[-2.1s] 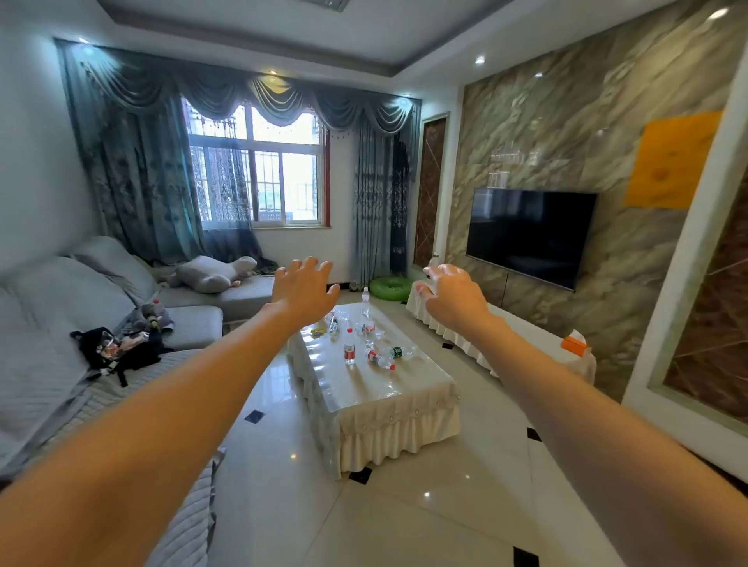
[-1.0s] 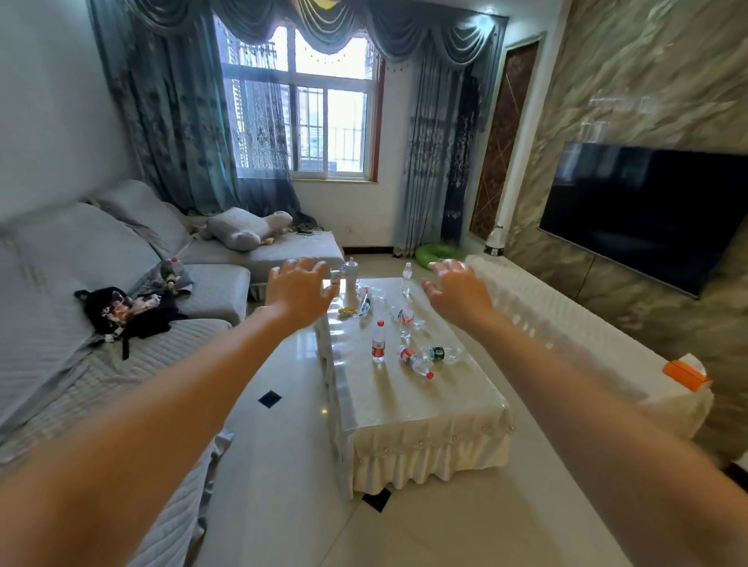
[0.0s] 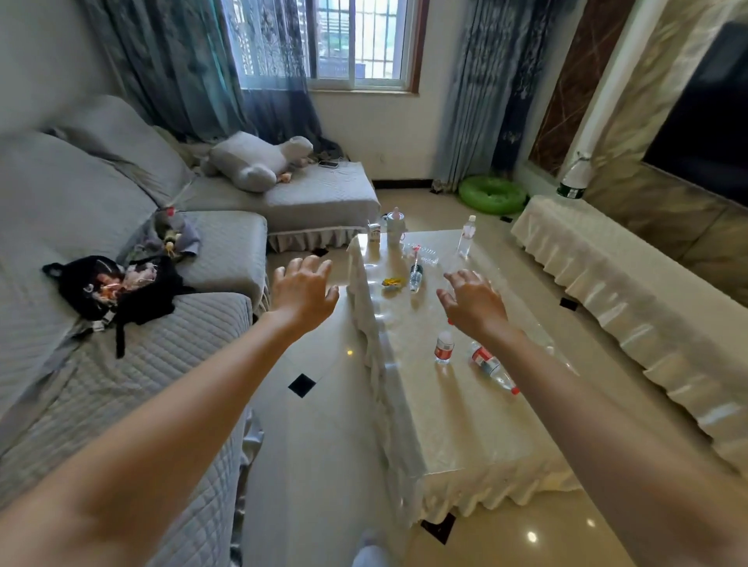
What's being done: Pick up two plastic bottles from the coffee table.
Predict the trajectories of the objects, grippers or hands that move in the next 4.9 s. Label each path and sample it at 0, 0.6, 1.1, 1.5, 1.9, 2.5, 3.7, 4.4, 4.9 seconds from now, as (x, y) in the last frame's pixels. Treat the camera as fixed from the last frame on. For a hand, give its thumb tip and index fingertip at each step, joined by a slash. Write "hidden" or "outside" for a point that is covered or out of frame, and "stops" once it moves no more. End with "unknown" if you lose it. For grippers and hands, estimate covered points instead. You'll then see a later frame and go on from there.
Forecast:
clear bottle with white cap and red-white label: (422, 254) (422, 254) (422, 254) (422, 254) (422, 254) (422, 254) (410, 236) (413, 242) (407, 226)
clear bottle with green label: (416, 276) (416, 276) (416, 276) (416, 276) (416, 276) (416, 276) (420, 256) (417, 257) (420, 241)
left hand: (335, 285)/(327, 260) (337, 227)/(332, 216) (336, 202)/(335, 197) (361, 204)/(361, 200) (388, 209)/(389, 206) (404, 241)/(410, 234) (405, 235)/(408, 231) (412, 242)/(420, 237) (408, 227)/(412, 221)
right hand: (441, 287)/(448, 270) (410, 230)/(415, 224) (392, 213)/(398, 210) (406, 217)/(412, 217) (420, 225)/(425, 224) (417, 261)/(427, 263) (418, 257)/(427, 255) (411, 254)/(423, 250) (414, 237)/(426, 234)

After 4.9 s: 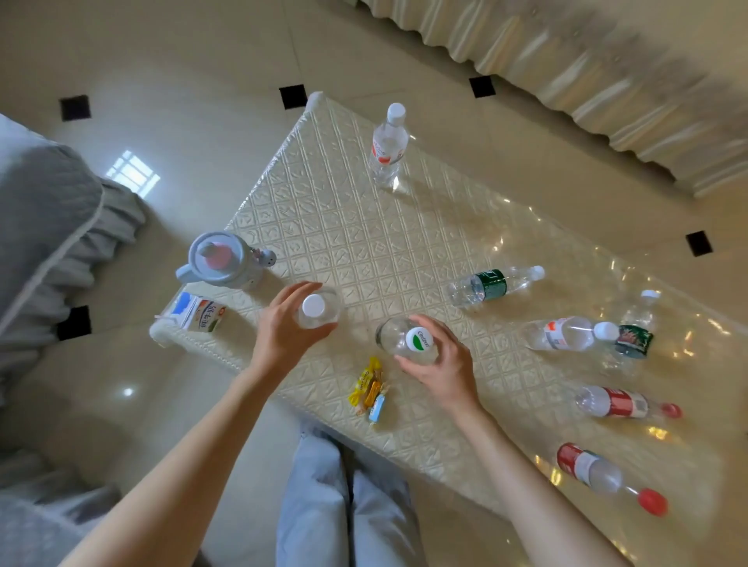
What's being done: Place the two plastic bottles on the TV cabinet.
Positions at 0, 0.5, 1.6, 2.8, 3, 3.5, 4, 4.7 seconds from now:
clear bottle with white cap and red-white label: (318, 307) (126, 455) outside outside outside outside outside outside
clear bottle with green label: (404, 338) (325, 390) outside outside outside outside outside outside
left hand: (337, 326)/(321, 287) (184, 464)/(113, 422) outside outside outside outside outside outside
right hand: (396, 359)/(410, 319) (319, 438)/(313, 378) outside outside outside outside outside outside

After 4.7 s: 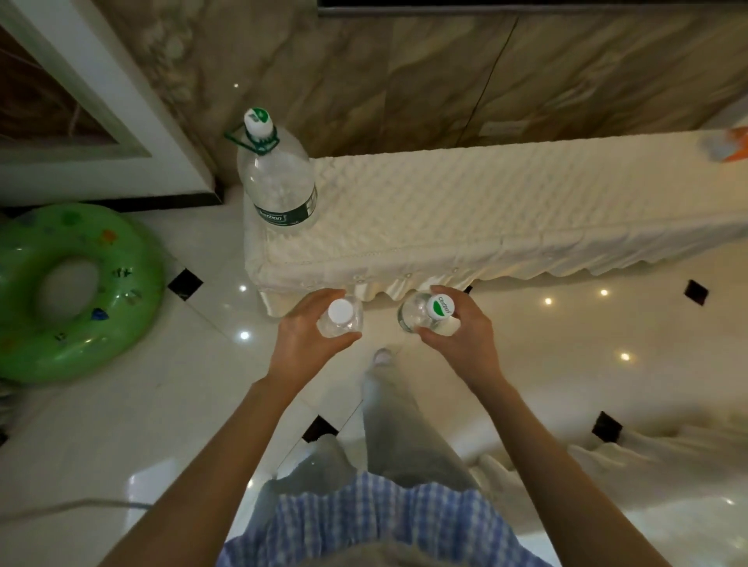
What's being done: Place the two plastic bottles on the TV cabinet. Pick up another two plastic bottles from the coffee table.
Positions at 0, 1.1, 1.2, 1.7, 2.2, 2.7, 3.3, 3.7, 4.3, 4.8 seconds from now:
clear bottle with white cap and red-white label: (341, 317) (360, 168) (359, 164) (362, 166) (361, 169) (361, 169) (361, 169) (361, 169) hidden hidden
clear bottle with green label: (423, 311) (406, 168) (405, 166) (404, 165) (404, 168) (404, 168) (404, 168) hidden hidden hidden
left hand: (360, 336)/(342, 293) (371, 175)/(357, 156) (370, 171)/(357, 151) (372, 174)/(359, 155) (370, 173)/(355, 149) (337, 157)/(324, 147) (321, 270)/(297, 277) (423, 406)/(409, 429) (663, 534)/(662, 559) outside
right hand: (418, 329)/(431, 291) (402, 170)/(410, 146) (401, 168)/(409, 145) (401, 166)/(408, 145) (405, 159)/(414, 138) (396, 122)/(398, 110) (347, 192)/(330, 185) (372, 321)/(349, 324) (551, 502)/(527, 519) outside

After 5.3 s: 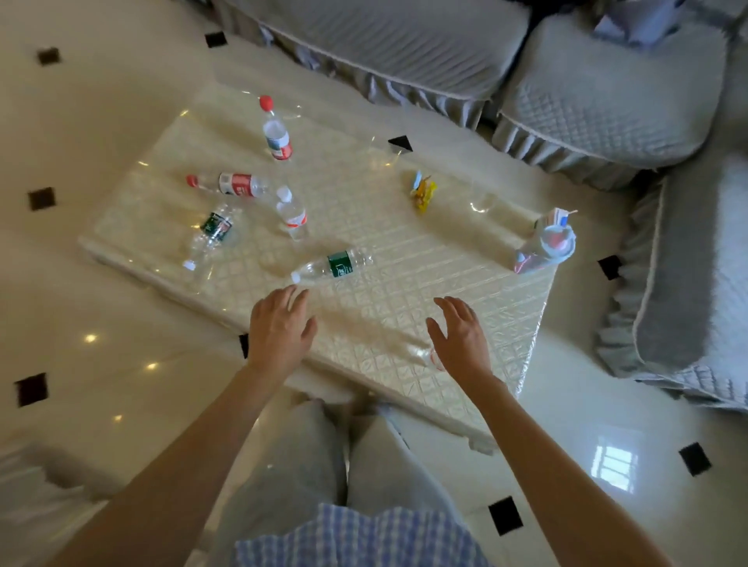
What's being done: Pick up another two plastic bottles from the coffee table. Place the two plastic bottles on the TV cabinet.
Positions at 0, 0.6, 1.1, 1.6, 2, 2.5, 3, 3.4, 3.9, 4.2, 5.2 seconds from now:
clear bottle with green label: (213, 233) (213, 233) (213, 233) (213, 233) (213, 233) (192, 201) (214, 186) (227, 181) (192, 142) (167, 114) outside
clear bottle with red cap and red label: (231, 185) (231, 185) (231, 185) (231, 185) (235, 185) (225, 168) (264, 163) (265, 164) (258, 119) (254, 133) outside
left hand: (308, 324)/(301, 299) (171, 256)/(163, 237) (157, 242)/(148, 232) (197, 249)/(177, 240) (201, 250)/(188, 247) (181, 208)/(173, 205) (217, 180)/(208, 170) (233, 180)/(220, 164) (198, 147)/(186, 119) (167, 126)/(163, 85) outside
right hand: (432, 321)/(438, 303) (291, 246)/(297, 231) (217, 207)/(219, 193) (215, 194)/(216, 182) (207, 193)/(206, 171) (214, 176)/(212, 153) (258, 168)/(256, 146) (259, 170)/(257, 147) (245, 127)/(254, 93) (229, 136)/(256, 101) outside

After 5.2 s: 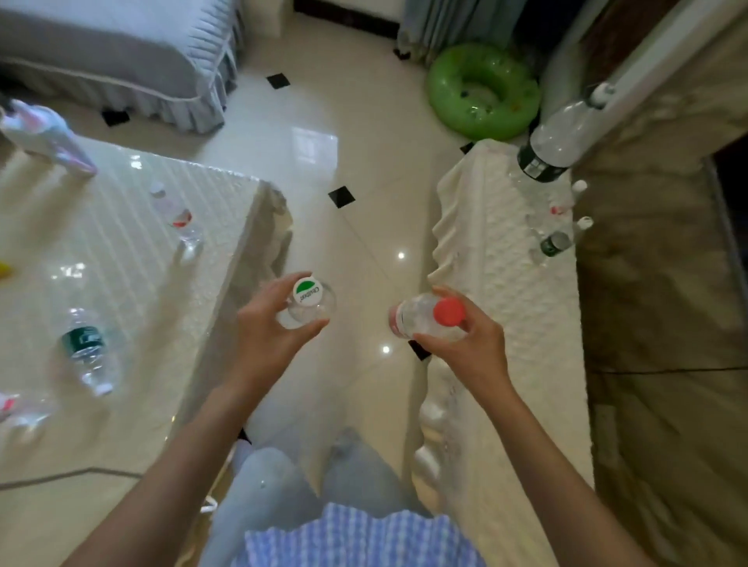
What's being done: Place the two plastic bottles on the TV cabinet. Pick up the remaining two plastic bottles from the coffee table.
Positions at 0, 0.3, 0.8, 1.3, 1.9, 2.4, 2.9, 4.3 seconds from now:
clear bottle with green label: (310, 299) (433, 281) (520, 248) (543, 254) (544, 267) (543, 268) (537, 266) (537, 266)
clear bottle with red cap and red label: (424, 317) (532, 325) (580, 305) (581, 290) (571, 294) (567, 297) stops
left hand: (327, 323)/(312, 278) (447, 305)/(448, 260) (531, 258)/(542, 231) (554, 259)/(563, 240) (553, 269)/(564, 254) (553, 270)/(561, 254) (553, 268)/(560, 248) (310, 343)/(292, 338)
right hand: (412, 335)/(433, 292) (518, 336)/(547, 303) (569, 302)/(601, 291) (574, 284)/(599, 279) (569, 284)/(589, 285) (565, 286)/(586, 289) (577, 286)/(600, 290) (406, 280)/(403, 266)

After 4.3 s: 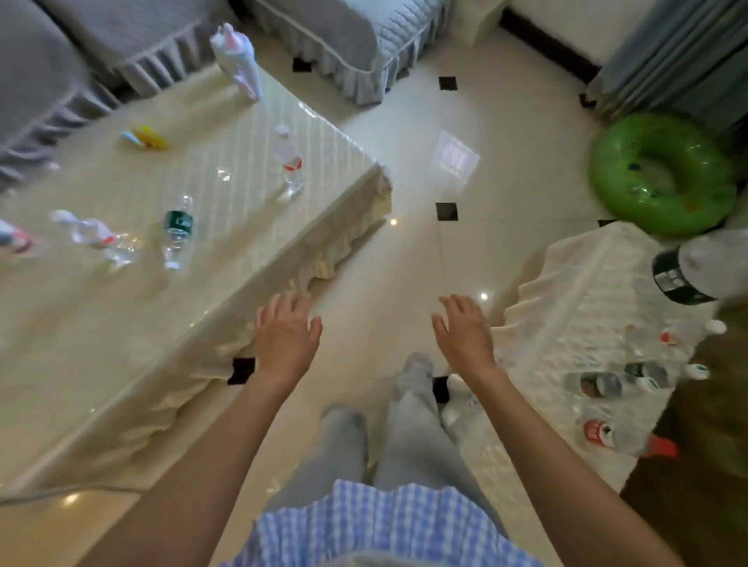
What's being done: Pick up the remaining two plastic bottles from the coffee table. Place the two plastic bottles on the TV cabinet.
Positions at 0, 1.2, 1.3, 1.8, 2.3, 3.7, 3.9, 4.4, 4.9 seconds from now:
clear bottle with white cap and red-white label: (96, 235) (96, 235) (96, 235) (96, 235) (96, 235) (144, 208) (151, 206) (139, 201) (102, 228)
clear bottle with green label: (178, 230) (178, 230) (178, 230) (178, 230) (178, 230) (182, 172) (185, 171) (182, 178) (173, 241)
left hand: (313, 318)/(305, 306) (48, 292)/(22, 285) (34, 285)/(8, 277) (28, 257)/(7, 241) (90, 245)/(63, 224) (145, 206)/(124, 186) (152, 206)/(132, 184) (140, 199)/(120, 177) (96, 241)/(83, 197)
right hand: (436, 314)/(443, 299) (123, 215)/(122, 201) (112, 211)/(111, 196) (105, 219)/(108, 204) (173, 247)/(154, 240) (168, 172)/(169, 152) (169, 173)/(172, 151) (167, 185)/(170, 157) (149, 253)/(162, 222)

